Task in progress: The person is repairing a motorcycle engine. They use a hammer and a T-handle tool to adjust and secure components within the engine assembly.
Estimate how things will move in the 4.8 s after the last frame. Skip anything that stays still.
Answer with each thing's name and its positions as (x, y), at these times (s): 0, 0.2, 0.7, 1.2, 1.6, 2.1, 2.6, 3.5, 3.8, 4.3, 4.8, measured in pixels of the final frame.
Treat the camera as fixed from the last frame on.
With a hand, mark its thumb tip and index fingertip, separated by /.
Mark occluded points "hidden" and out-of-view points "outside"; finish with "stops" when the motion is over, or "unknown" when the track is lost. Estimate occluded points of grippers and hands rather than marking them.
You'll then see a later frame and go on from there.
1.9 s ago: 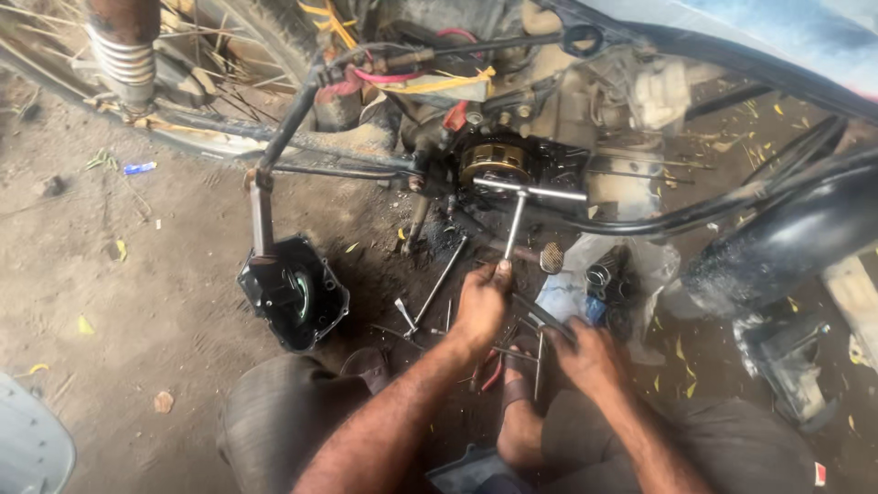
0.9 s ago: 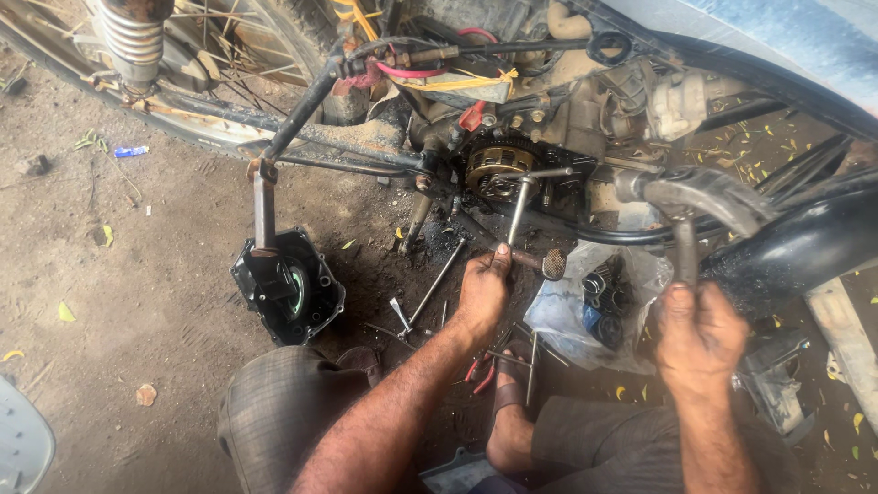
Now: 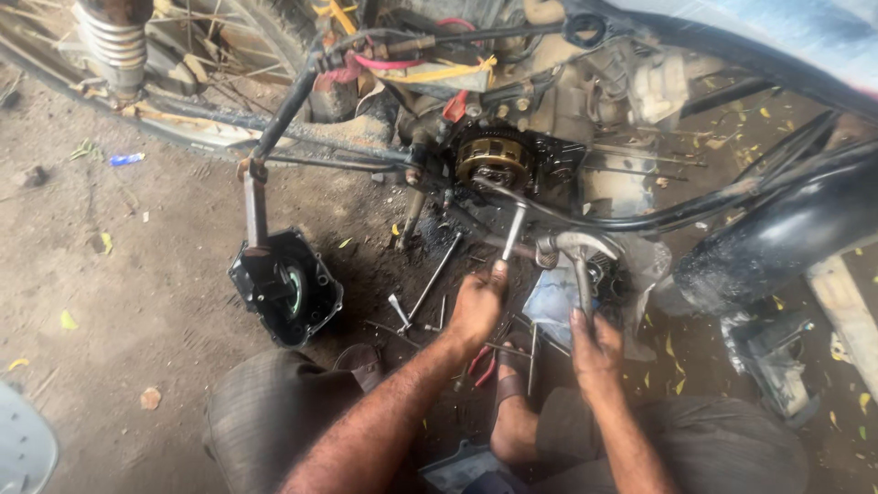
short T-handle socket wrench: (514, 231) (517, 262) (460, 274) (476, 328) (476, 310) stops
claw hammer with metal handle: (583, 288) (573, 300) (565, 312) (598, 324) (583, 329) (572, 323) (560, 321) (543, 324) stops
left hand: (503, 263)/(507, 293) (501, 286)/(493, 298) (457, 305)/(439, 314) (460, 308)/(459, 315) (489, 250)/(481, 216) (530, 222)/(486, 178) (522, 202)/(502, 173) (512, 208)/(497, 184) (507, 182)/(468, 198) (481, 173)/(486, 201) (466, 178)/(509, 201)
right hand: (576, 315)/(570, 325) (571, 328)/(567, 345) (563, 328)/(555, 344) (594, 329)/(585, 344) (577, 331)/(568, 345) (568, 331)/(559, 342) (558, 334)/(546, 329) (539, 332)/(527, 332) stops

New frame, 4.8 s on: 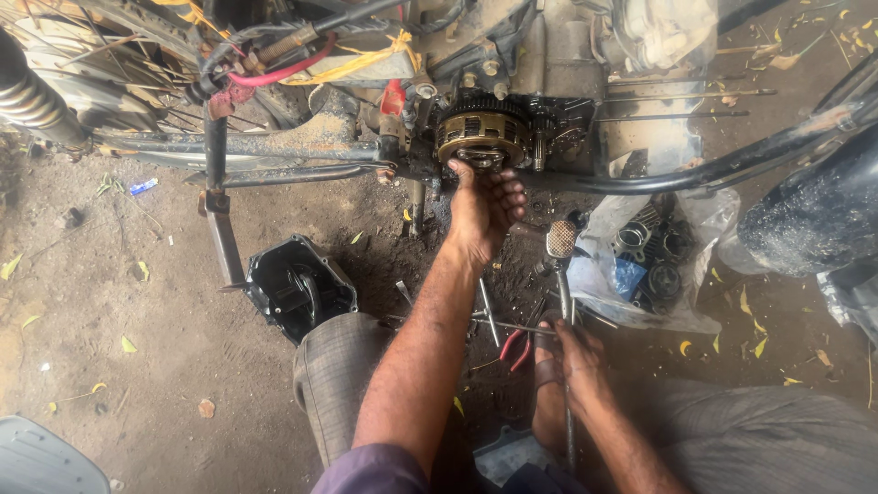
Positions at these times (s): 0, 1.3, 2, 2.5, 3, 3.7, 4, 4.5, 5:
claw hammer with metal handle: (567, 316) (565, 307) (545, 317) (550, 341) (522, 349) (503, 346) stops
left hand: (449, 162)/(506, 180) (503, 173)/(445, 172) (490, 173)/(447, 168) (467, 163)/(443, 157) (470, 156)/(453, 132) (483, 162)/(439, 139) (460, 167)/(449, 161) (465, 165)/(448, 160) (472, 165)/(451, 161)
right hand: (561, 325)/(549, 322) (554, 322)/(545, 331) (541, 332)/(537, 344) (539, 338)/(547, 324) (503, 357)/(510, 356) (483, 330)/(485, 316) (483, 333)/(483, 318) (477, 313)/(487, 315) (470, 309)/(481, 305)

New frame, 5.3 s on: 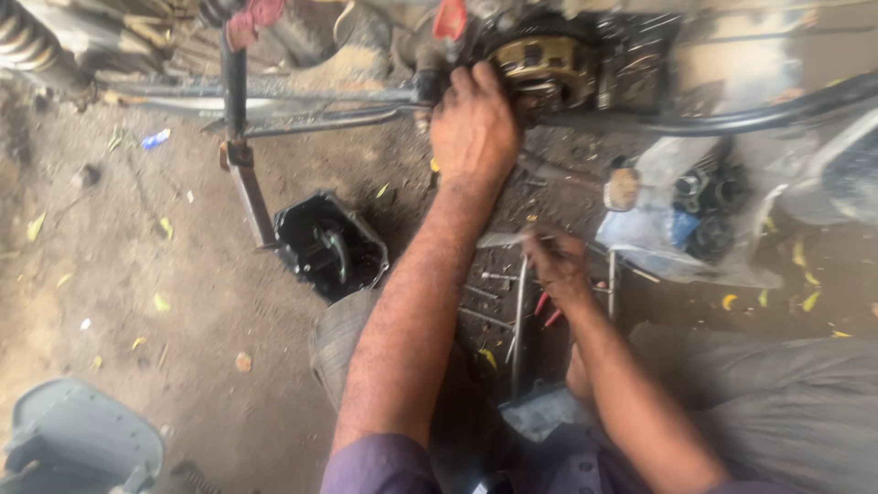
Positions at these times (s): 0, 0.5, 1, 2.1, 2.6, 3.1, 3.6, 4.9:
thin metal punch: (510, 239) (520, 200) (532, 153) (527, 125) (526, 130) (532, 115) (539, 118) (537, 137)
left hand: (517, 95)/(483, 83) (515, 97)/(462, 83) (508, 106)/(451, 88) (501, 102)/(462, 86) (501, 105)/(465, 87) (504, 75)/(465, 77) (494, 89)/(474, 85) (502, 71)/(470, 61)
right hand: (530, 229)/(527, 231) (558, 243)/(543, 217) (532, 188)/(518, 182) (525, 134)/(511, 145) (541, 121)/(531, 133) (545, 115)/(535, 129) (551, 116)/(540, 130) (551, 139)/(525, 153)

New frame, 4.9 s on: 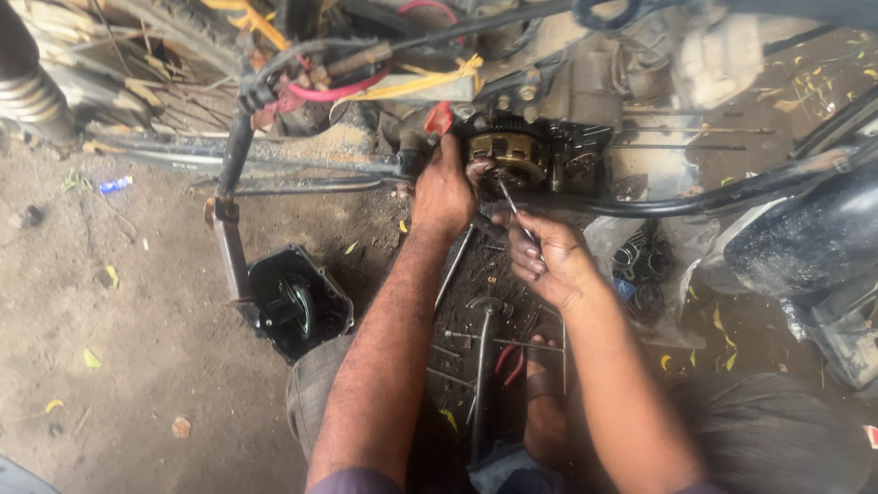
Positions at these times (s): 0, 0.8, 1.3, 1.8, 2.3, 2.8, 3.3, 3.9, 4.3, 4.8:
thin metal punch: (514, 209) (519, 189) (518, 193) (521, 197) (527, 193) (530, 194) (537, 202) (549, 186) (552, 176) (543, 185)
right hand: (523, 211)/(501, 220) (531, 199)/(544, 204) (520, 205)/(523, 210) (524, 203)/(551, 161) (545, 201)/(556, 143) (543, 202)/(556, 141) (539, 218)/(550, 186) (566, 204)/(554, 184) (577, 183)/(564, 170) (558, 200)/(551, 189)

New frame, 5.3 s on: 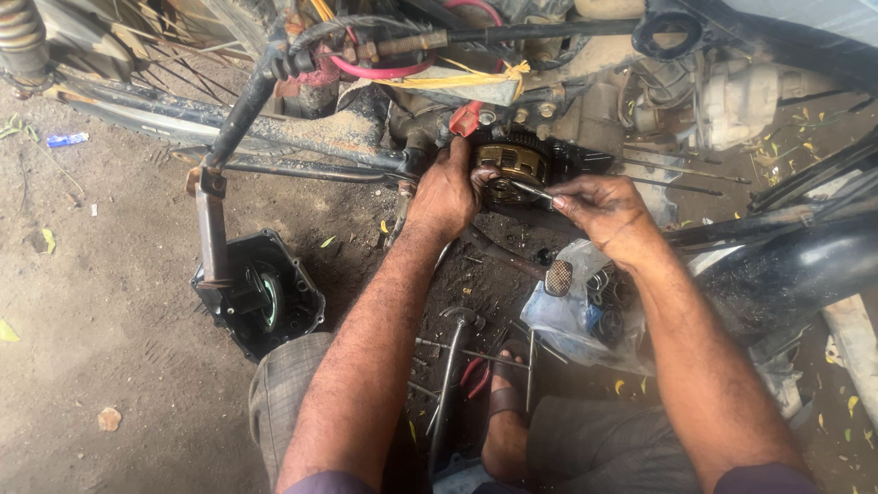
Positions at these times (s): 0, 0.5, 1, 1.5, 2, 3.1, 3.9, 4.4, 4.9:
thin metal punch: (536, 192) (523, 200) (512, 201) (504, 197) (507, 195) (502, 190) (504, 207) (505, 228) (500, 207)
right hand: (556, 206)/(549, 197) (532, 215)/(528, 209) (518, 204)/(500, 212) (504, 197)/(486, 208) (504, 202)/(484, 213) (501, 195)/(480, 210) (501, 215)/(484, 233) (511, 215)/(489, 228) (498, 206)/(481, 218)

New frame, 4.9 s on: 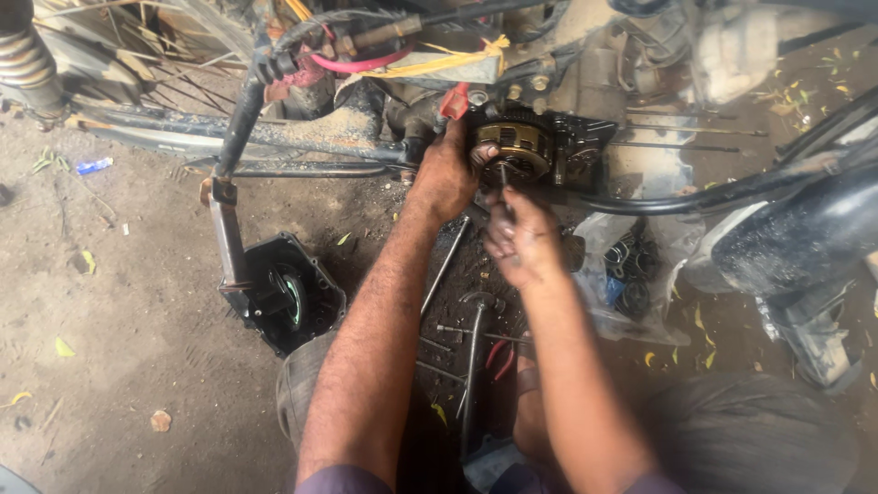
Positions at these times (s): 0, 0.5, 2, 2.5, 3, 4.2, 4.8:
thin metal punch: (505, 188) (498, 186) (512, 191) (510, 192) (519, 184) hidden (483, 307)
left hand: (493, 146)/(470, 119) (489, 145)/(465, 104) (491, 146)/(467, 136) (491, 147)/(473, 135) (490, 143)/(465, 121) (489, 151)/(461, 135) (473, 170)/(456, 154)
right hand: (502, 187)/(486, 202) (504, 187)/(489, 196) (522, 188)/(512, 194) (521, 190)/(512, 194) (529, 177)/(517, 183) (497, 285)/(481, 282) (482, 323)/(478, 323)

